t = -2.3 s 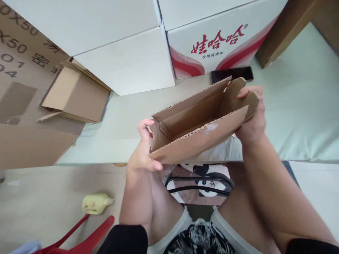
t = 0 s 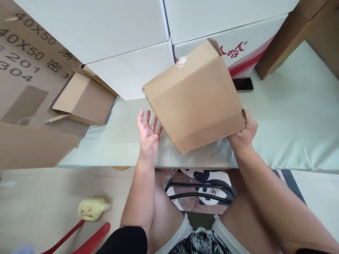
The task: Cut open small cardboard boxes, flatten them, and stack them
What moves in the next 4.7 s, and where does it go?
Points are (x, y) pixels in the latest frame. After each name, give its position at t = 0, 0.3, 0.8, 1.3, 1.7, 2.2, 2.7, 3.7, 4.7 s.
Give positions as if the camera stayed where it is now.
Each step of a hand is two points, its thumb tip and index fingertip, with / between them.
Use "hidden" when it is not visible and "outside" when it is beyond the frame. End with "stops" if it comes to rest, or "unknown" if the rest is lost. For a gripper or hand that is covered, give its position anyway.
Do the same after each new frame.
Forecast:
small brown cardboard box: (195, 97) (200, 96) (188, 99) (207, 99) (201, 104) (200, 105) hidden (338, 23) hidden
left hand: (160, 135)/(144, 110) (186, 146)/(160, 113) (166, 126)/(148, 114) (167, 136)/(170, 121) (164, 134)/(167, 125) (164, 119)/(154, 116) (194, 109)/(186, 104) (306, 57)/(299, 74) unknown
right hand: (225, 121)/(226, 110) (230, 116)/(232, 116) (218, 120)/(219, 121) (247, 108)/(234, 102) (245, 104)/(235, 106) (229, 125)/(222, 117) outside (288, 99)/(284, 87) (293, 93)/(285, 87)

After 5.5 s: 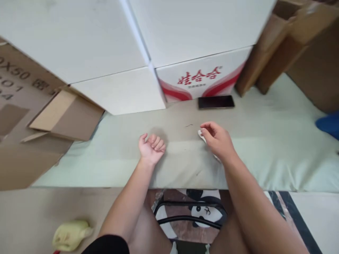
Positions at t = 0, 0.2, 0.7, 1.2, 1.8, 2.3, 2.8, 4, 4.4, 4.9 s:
small brown cardboard box with torn patch: (66, 116) (66, 116) (66, 116) (73, 123) (94, 132) (150, 156) (156, 155) (167, 138) stops
left hand: (148, 134)/(150, 146) (132, 137)/(133, 148) (80, 159)/(85, 168) (81, 160)/(79, 168) outside (55, 155)/(64, 150) (111, 142)/(106, 154) (122, 147)/(118, 158) (118, 147)/(120, 156) (114, 144)/(121, 144)
right hand: (202, 131)/(200, 131) (180, 141)/(182, 141) (146, 156)/(152, 154) (48, 154)/(55, 155) (89, 159)/(87, 154) (156, 168)/(157, 174) (178, 170)/(176, 182) (184, 142)/(188, 136) (184, 139)/(177, 139) (177, 145)/(173, 145)

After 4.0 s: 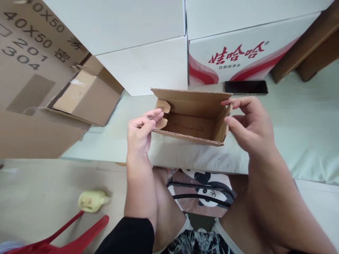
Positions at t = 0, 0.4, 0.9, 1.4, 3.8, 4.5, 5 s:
small brown cardboard box with torn patch: (192, 119) (190, 118) (191, 119) (190, 120) (199, 131) (206, 132) (207, 131)
left hand: (159, 119)/(152, 131) (157, 118)/(153, 129) (153, 114)/(154, 118) (165, 114)/(154, 105) unknown
right hand: (223, 119)/(229, 112) (226, 116)/(218, 115) (212, 123)/(204, 123) (218, 120)/(236, 90) (226, 120)/(222, 105) (237, 130)/(239, 126) unknown

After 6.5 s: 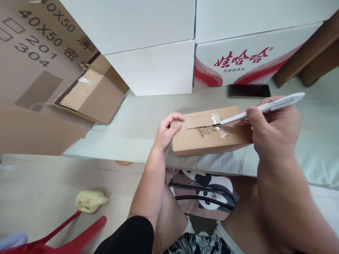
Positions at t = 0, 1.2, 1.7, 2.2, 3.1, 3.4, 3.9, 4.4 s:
small brown cardboard box with torn patch: (211, 132) (211, 131) (211, 131) (212, 131) (211, 130) (211, 131) (204, 127) (202, 126)
white utility knife: (261, 109) (275, 110) (286, 116) (308, 101) hidden hidden hidden hidden
left hand: (183, 123)/(182, 122) (182, 122)/(182, 122) (182, 122)/(182, 122) (182, 122)/(182, 121) (181, 121)/(181, 121) (177, 117)/(174, 116) (153, 114)/(158, 127) (160, 113)/(164, 119)
right hand: (245, 109)/(255, 108) (259, 107)/(272, 108) (285, 113)/(297, 114) (266, 108)/(276, 98) (230, 116)/(232, 118) (254, 116)/(246, 120) (253, 119)/(237, 107) (237, 119)/(239, 112)

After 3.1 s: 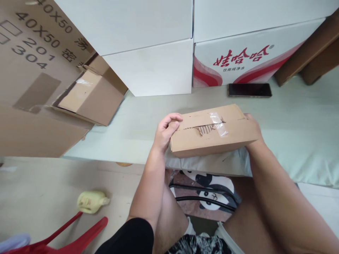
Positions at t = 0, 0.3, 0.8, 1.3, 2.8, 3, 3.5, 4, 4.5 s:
small brown cardboard box with torn patch: (211, 131) (211, 132) (204, 128) (202, 127) stops
left hand: (180, 122)/(181, 121) (176, 118)/(173, 116) (152, 115)/(156, 128) (159, 115)/(162, 120) (167, 118)/(159, 122) stops
right hand: (230, 116)/(233, 118) (254, 117)/(247, 120) (253, 119)/(237, 108) (237, 120)/(240, 112) (236, 119)/(239, 113) (235, 118)/(239, 113) (237, 117)/(237, 114) (236, 117)/(235, 110) (236, 116)/(230, 110)

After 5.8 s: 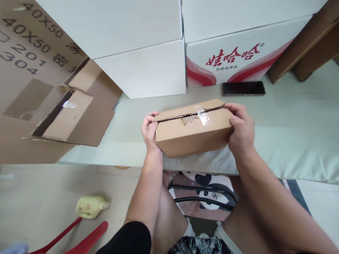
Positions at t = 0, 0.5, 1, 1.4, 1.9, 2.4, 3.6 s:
small brown cardboard box with torn patch: (194, 128) (195, 128) (195, 126) (191, 121) (192, 120) (194, 120) (198, 121)
white utility knife: hidden hidden hidden hidden hidden (299, 97) (263, 112)
left hand: (157, 119)/(154, 125) (151, 120)/(160, 119) (157, 125)/(161, 119) (146, 126)/(154, 123) (159, 126)/(156, 122) (163, 127)/(158, 124) (169, 129)/(162, 127)
right hand: (229, 118)/(222, 108) (232, 117)/(223, 108) (231, 121)/(223, 108) (228, 126)/(221, 109) (231, 129)/(231, 126) (284, 103)/(303, 89) (231, 113)/(253, 113)

